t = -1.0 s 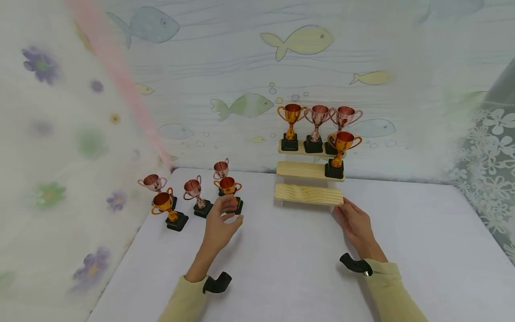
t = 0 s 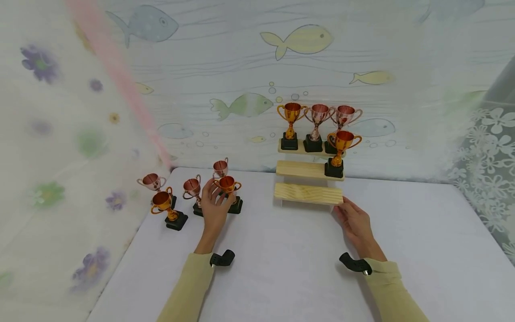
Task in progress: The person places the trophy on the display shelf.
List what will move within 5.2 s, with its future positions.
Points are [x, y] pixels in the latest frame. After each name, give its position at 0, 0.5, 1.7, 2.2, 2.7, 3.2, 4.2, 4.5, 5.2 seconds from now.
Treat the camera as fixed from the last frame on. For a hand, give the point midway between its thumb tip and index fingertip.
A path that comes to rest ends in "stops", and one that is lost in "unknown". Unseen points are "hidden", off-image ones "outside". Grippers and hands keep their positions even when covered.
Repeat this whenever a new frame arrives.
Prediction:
small gold trophy: [230, 194] [230, 194] [235, 201] [241, 206] [253, 211] [274, 208] [314, 167] [316, 161] [313, 153]
left hand: [222, 186] [222, 185] [233, 194] [238, 198] [250, 200] [274, 197] [317, 156] [318, 148] [315, 140]

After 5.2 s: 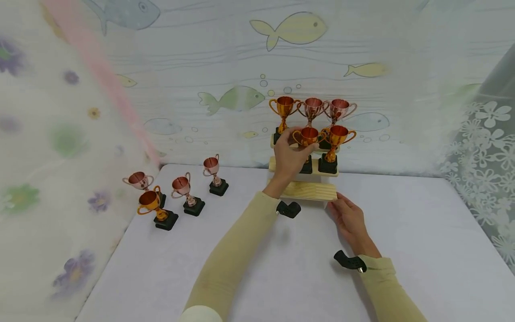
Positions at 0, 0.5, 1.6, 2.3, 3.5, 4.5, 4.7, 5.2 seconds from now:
small gold trophy: [158, 209] [158, 209] [158, 209] [158, 209] [158, 210] [152, 216] [151, 220] [157, 218]
left hand: [309, 136] [310, 135] [291, 149] [179, 197] [149, 199] [145, 206] [142, 210] [148, 209]

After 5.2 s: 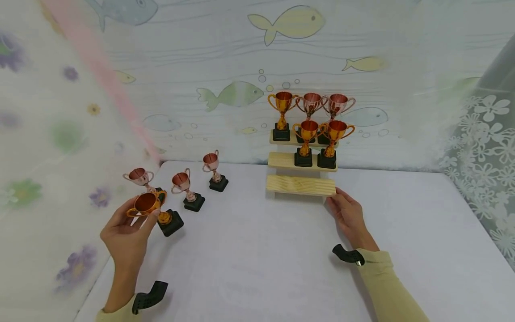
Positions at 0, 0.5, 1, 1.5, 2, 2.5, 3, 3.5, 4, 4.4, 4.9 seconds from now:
small gold trophy: [158, 213] [196, 203] [228, 186] [251, 168] [270, 155] [277, 144] [281, 143] stops
left hand: [148, 204] [188, 195] [222, 179] [247, 158] [266, 140] [276, 131] [280, 130] [278, 128] [266, 143] [238, 167] [181, 183]

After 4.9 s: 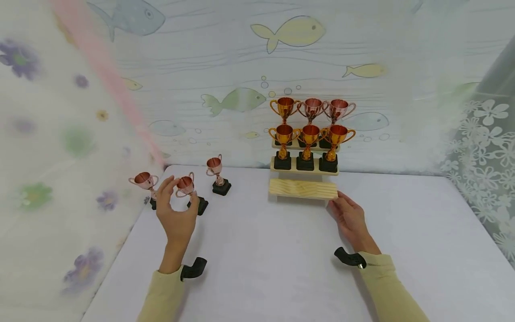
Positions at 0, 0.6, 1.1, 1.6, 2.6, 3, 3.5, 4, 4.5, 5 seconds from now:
small rose-pink trophy: [191, 194] [191, 194] [193, 194] [192, 195] [234, 203] [250, 207] [277, 203] [309, 193] [327, 180] [327, 177]
left hand: [186, 185] [185, 185] [185, 185] [184, 187] [227, 195] [244, 197] [273, 195] [309, 183] [327, 170] [328, 166]

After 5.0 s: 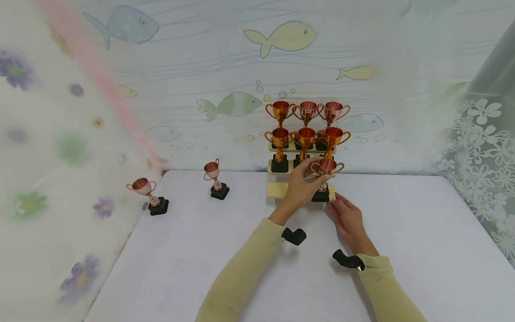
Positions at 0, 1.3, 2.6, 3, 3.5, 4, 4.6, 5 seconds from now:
small rose-pink trophy: [216, 180] [216, 180] [216, 180] [216, 180] [215, 180] [216, 181] [231, 183] [259, 186]
left hand: [324, 168] [294, 179] [208, 178] [211, 169] [211, 169] [211, 170] [227, 173] [256, 174]

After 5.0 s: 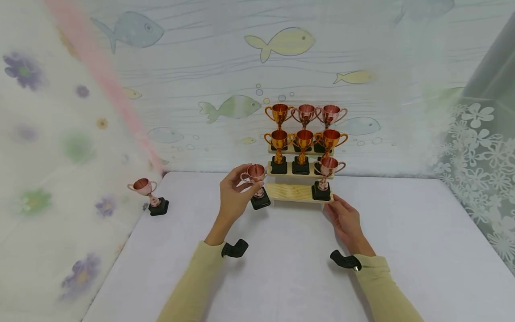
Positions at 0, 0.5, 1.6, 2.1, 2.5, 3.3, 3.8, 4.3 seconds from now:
small rose-pink trophy: [258, 186] [288, 184] [300, 179] stops
left hand: [255, 174] [288, 175] [301, 167] [300, 167] [295, 169] [227, 194] [172, 205] [140, 197]

